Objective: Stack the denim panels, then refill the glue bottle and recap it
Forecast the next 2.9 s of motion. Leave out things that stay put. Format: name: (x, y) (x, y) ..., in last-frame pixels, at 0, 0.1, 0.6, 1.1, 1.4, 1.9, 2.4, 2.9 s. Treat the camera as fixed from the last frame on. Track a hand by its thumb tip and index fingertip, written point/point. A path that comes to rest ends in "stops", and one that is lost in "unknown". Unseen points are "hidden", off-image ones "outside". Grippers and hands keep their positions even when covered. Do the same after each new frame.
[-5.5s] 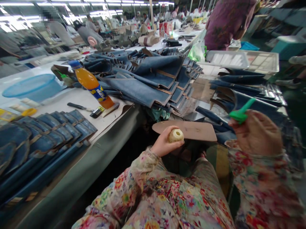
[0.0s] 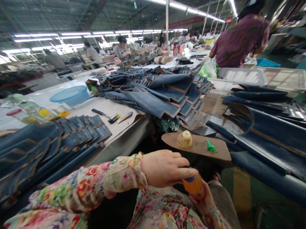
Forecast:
orange soda bottle: (195, 187) (193, 187) (190, 182) (186, 181) (184, 180) (188, 176) (189, 173) (195, 177)
blue bottle cap: (190, 178) (185, 179) (176, 171) (169, 165) (168, 162) (141, 127) (199, 143) (152, 136)
left hand: (186, 182)/(196, 174) (185, 181)/(189, 174) (187, 179)/(171, 169) (173, 175)/(179, 159) (176, 170)/(169, 161) (144, 131)/(146, 122) (198, 159)/(211, 137) (153, 142)/(151, 132)

